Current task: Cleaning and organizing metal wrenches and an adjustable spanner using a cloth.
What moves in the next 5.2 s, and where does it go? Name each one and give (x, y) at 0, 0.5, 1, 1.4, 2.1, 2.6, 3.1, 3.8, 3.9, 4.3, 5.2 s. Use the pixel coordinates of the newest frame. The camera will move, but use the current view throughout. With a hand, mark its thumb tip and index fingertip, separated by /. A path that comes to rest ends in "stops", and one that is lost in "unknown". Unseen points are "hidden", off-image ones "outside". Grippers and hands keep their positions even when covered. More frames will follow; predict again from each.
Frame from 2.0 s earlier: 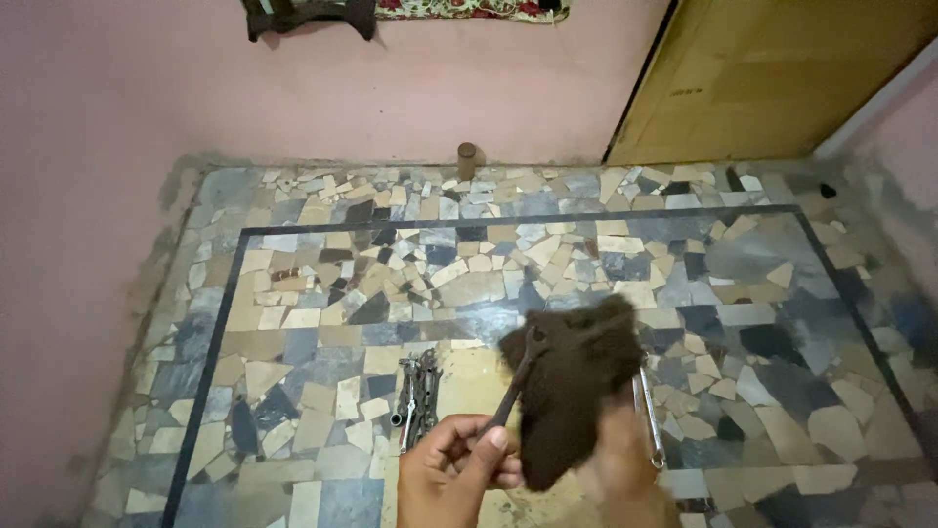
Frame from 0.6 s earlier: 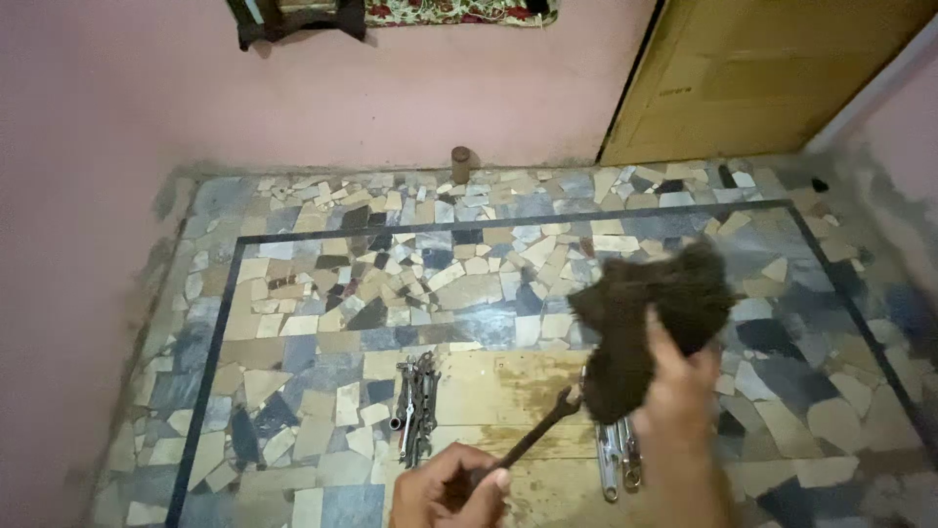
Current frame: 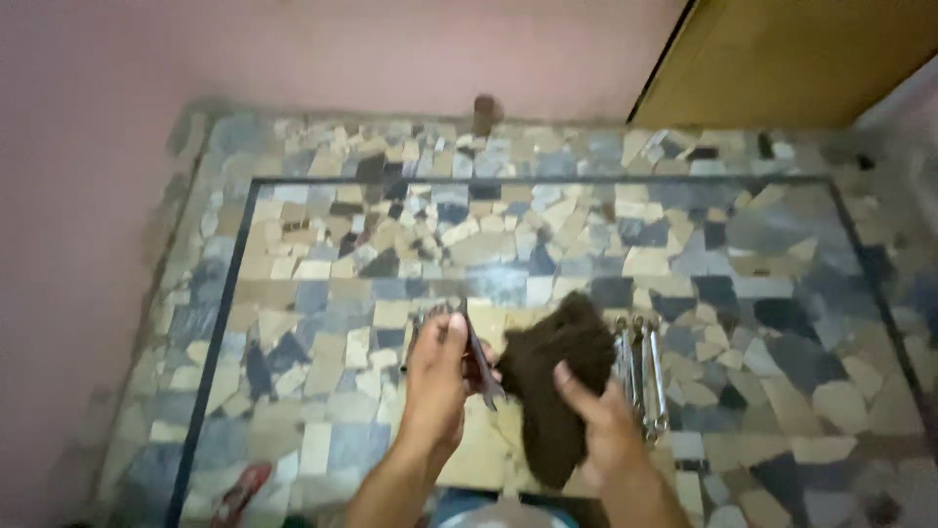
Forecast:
dark brown cloth: (557, 381) (550, 370) (612, 330) (614, 345) (644, 353) (636, 363) (514, 439) (568, 450) (578, 425) (620, 359) (551, 475)
dark rusty open-end wrench: (478, 358) (491, 384) (543, 395) (530, 386) (535, 420) (534, 406) (470, 400) (492, 366) (521, 363) (539, 395) (521, 367)
left hand: (463, 324)/(477, 336) (504, 408)/(502, 336) (532, 419)/(520, 389) (513, 420)/(514, 402) (513, 439)/(515, 423) (496, 413)/(486, 395) (467, 389)/(472, 378) (448, 352)/(453, 348) (454, 358)/(454, 349) (522, 418)/(526, 382) (502, 422)/(509, 393)
right hand: (554, 378)/(545, 360) (549, 383)/(549, 344) (606, 315)/(619, 291) (623, 360)/(610, 338) (662, 345)/(651, 319) (632, 390)/(638, 357) (546, 484)/(545, 409) (580, 487)/(570, 414) (574, 463)/(583, 413) (596, 383)/(606, 353) (580, 500)/(578, 428)

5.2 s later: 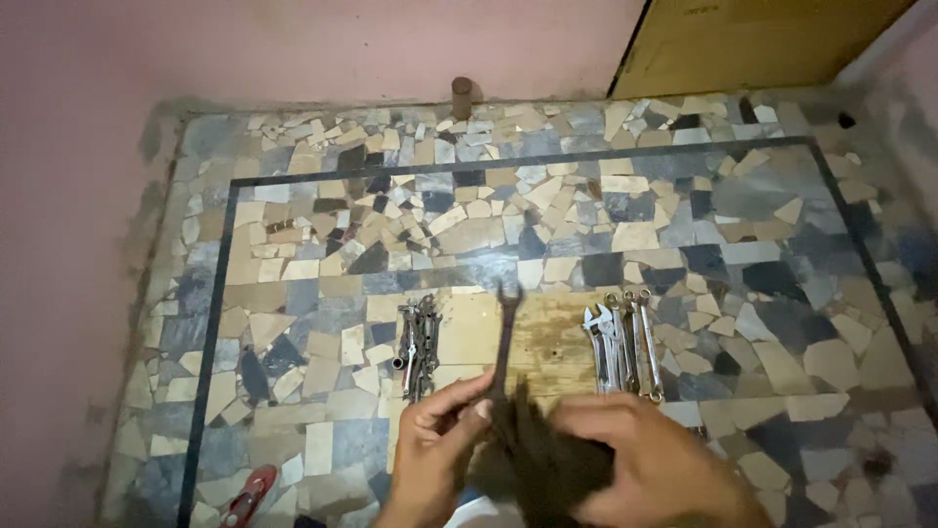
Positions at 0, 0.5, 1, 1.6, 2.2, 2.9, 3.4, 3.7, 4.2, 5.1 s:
dark brown cloth: (539, 462) (604, 338) (527, 379) (616, 484) (682, 464) (647, 421) (642, 408) (620, 391) (512, 363) (577, 313)
dark rusty open-end wrench: (503, 356) (540, 410) (549, 375) (556, 350) (584, 345) hidden hidden hidden hidden hidden
small thin silver wrench: hidden hidden hidden hidden hidden (402, 345) (406, 349) (409, 351) (466, 364) (521, 395)
left hand: (487, 413)/(493, 384) (520, 453)/(541, 403) (497, 391)/(524, 386) (557, 349)/(559, 359) (600, 357)/(593, 358) (411, 361)/(408, 364) (406, 357)/(403, 364) (406, 366)/(404, 367) (463, 391)/(463, 378) (512, 426)/(512, 414)
right hand: (570, 484)/(564, 413) (626, 363)/(610, 321) (537, 422)/(554, 351) outside/(636, 459) (703, 493)/(701, 452) (681, 442)/(677, 422) (682, 450)/(673, 415) (660, 408)/(640, 386) (501, 376)/(511, 349) (556, 300)/(585, 283)

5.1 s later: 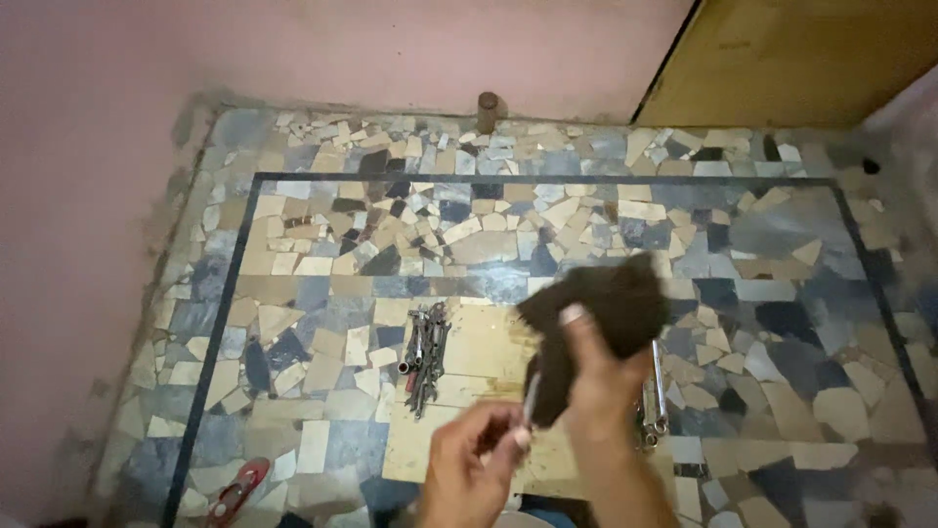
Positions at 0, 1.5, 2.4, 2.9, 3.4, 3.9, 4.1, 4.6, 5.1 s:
dark brown cloth: (591, 326) (520, 422) (543, 411) (545, 389) (626, 336) (554, 368) (566, 368) (557, 384) (694, 356)
small thin silver wrench: (529, 403) hidden (478, 385) (497, 405) (516, 426) (507, 423) (515, 417) (531, 404) (546, 392)
left hand: (518, 433)/(518, 421) (465, 414)/(485, 377) (472, 374)/(462, 335) (511, 440)/(494, 375) (513, 459)/(476, 425) (512, 433)/(486, 413) (515, 432)/(511, 425) (517, 439)/(513, 416) (539, 416)/(534, 408)
right hand: (572, 311)/(601, 297) (526, 425)/(517, 399) (574, 393)/(524, 395) (526, 406)/(534, 374) (636, 321)/(617, 304) (535, 382)/(541, 357) (553, 366)/(568, 337) (535, 394)/(535, 370) (686, 341)/(688, 326)

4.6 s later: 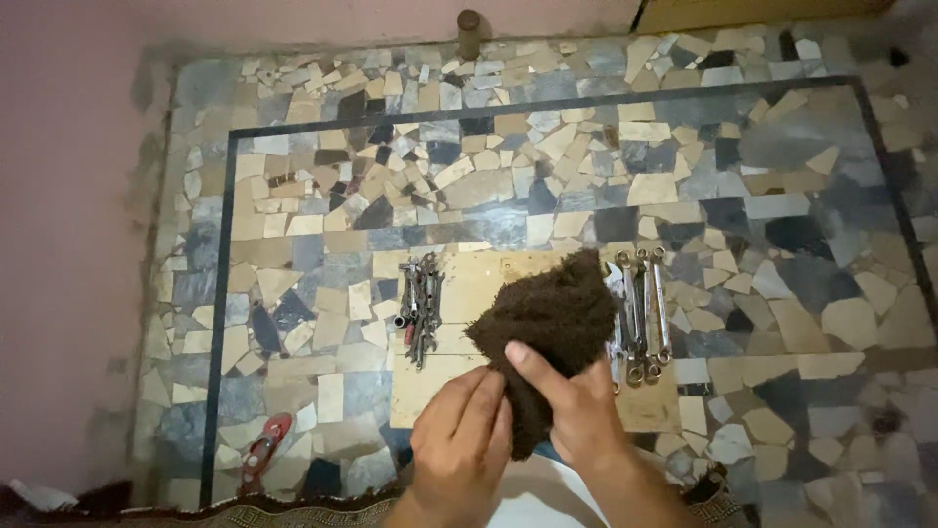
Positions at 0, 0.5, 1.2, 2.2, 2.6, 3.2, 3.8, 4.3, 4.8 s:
dark brown cloth: (545, 334) (696, 296) (783, 346) (634, 273) (616, 324) (501, 349) (502, 375) (514, 361) (570, 365)
small thin silver wrench: (529, 351) (544, 338) (597, 372) (599, 326) (599, 326) (599, 326) (599, 326) (599, 326) hidden
dark gray open-end wrench: hidden hidden hidden hidden (416, 311) (473, 327) (455, 323) (461, 311) (490, 352)
left hand: (500, 395)/(494, 372) (531, 366)/(526, 358) (605, 338)/(596, 327) (423, 316)/(416, 314) (423, 320)/(416, 320) (466, 342)/(473, 342) (458, 330)/(461, 336) (465, 323)/(463, 338) (472, 316)/(479, 326)
right hand: (520, 347)/(522, 321) (687, 281)/(691, 263) (769, 342)/(773, 328) (624, 274)/(632, 253) (679, 286)/(623, 284) (510, 355)/(496, 335) (489, 398)/(487, 373) (497, 392)/(496, 365) (604, 375)/(562, 379)

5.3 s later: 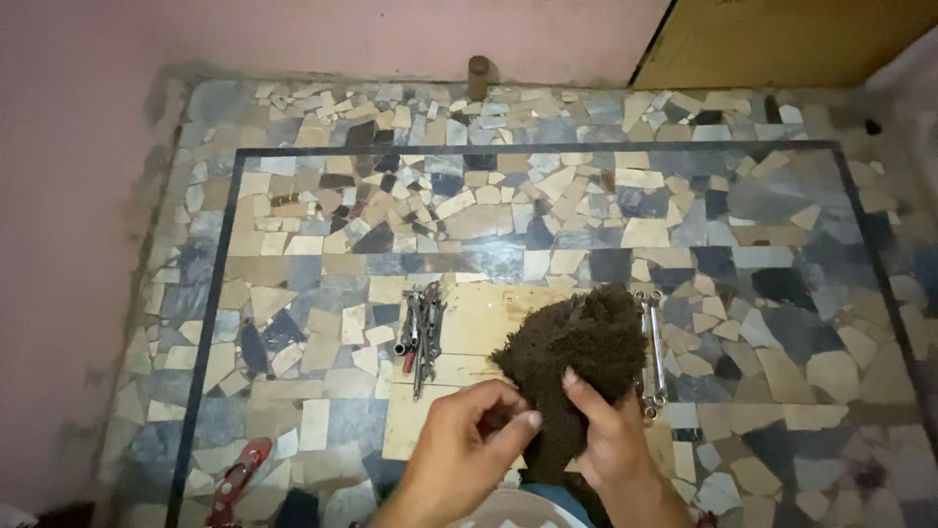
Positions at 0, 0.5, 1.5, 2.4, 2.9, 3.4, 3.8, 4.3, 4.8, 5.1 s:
dark brown cloth: (572, 367) (591, 356) (607, 327) (583, 363) (585, 356) (610, 342) (684, 313) (548, 372) (533, 392) (566, 383)
dark gray open-end wrench: hidden hidden (540, 403) (536, 414) (533, 420) (541, 398) (519, 378) (510, 358) (500, 334) (496, 337)
left hand: (531, 418)/(522, 425) (531, 424)/(523, 415) (524, 422)/(511, 427) (523, 437)/(516, 423) (535, 441)/(529, 433) (528, 426)/(522, 424) (502, 425)/(497, 421) (513, 424)/(502, 411) (501, 332)/(498, 339) (473, 320)/(475, 327)
right hand: (571, 377)/(567, 350) (573, 362)/(586, 335) (599, 319)/(613, 297) (548, 376)/(563, 350) (559, 371)/(563, 348) (597, 331)/(614, 305) (686, 301)/(681, 286) (533, 387)/(535, 363) (518, 420)/(515, 382) (548, 388)/(553, 360)

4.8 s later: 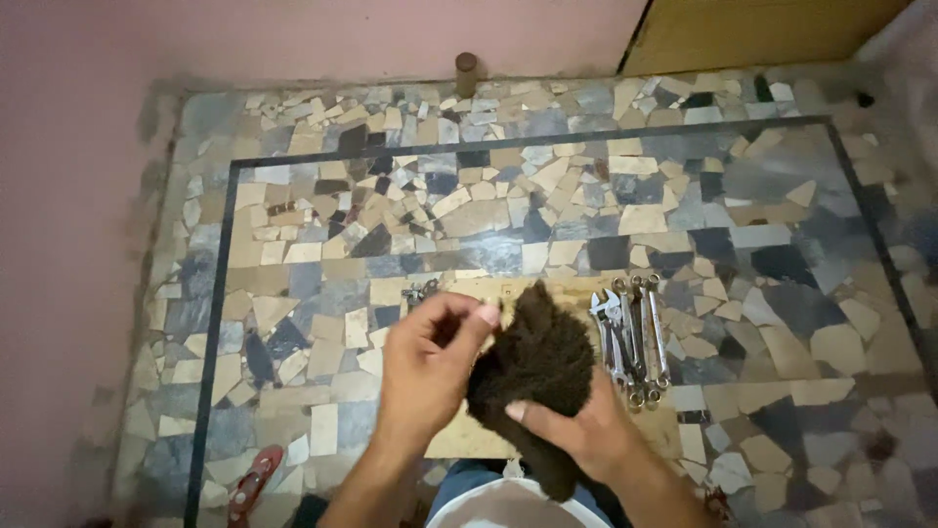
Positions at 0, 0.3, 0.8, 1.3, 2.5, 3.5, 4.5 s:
dark brown cloth: (533, 378) (566, 369) (568, 368) (600, 372) (570, 349) (789, 352) (715, 342)
dark gray open-end wrench: (497, 323) (493, 326) (494, 320) (491, 366) hidden (574, 341) hidden
left hand: (497, 320)/(495, 328) (469, 310)/(472, 317) (466, 301)/(470, 305) (475, 302)/(476, 315) (516, 400)/(497, 411) (577, 363)/(578, 365) (514, 356)/(508, 359)
right hand: (519, 407)/(516, 370) (548, 374)/(553, 346) (546, 377)/(555, 344) (602, 408)/(591, 386) (535, 360)/(544, 336) (789, 335)/(797, 318) (708, 331)/(706, 314)

